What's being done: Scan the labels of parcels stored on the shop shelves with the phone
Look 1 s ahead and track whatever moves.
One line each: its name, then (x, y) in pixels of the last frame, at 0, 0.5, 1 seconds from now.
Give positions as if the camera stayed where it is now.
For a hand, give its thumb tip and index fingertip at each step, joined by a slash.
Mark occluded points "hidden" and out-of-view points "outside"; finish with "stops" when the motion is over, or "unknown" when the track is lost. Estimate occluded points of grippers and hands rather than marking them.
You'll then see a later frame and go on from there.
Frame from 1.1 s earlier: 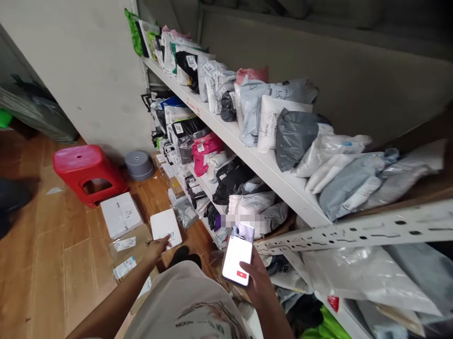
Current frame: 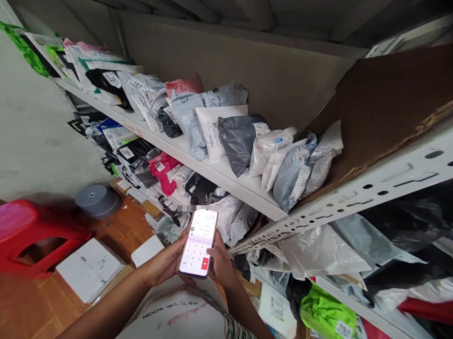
left hand: (191, 234)/(201, 226) (184, 251)/(200, 220) (180, 257)/(199, 220)
right hand: (207, 251)/(203, 228) (207, 250)/(204, 223) (205, 228)/(204, 221)

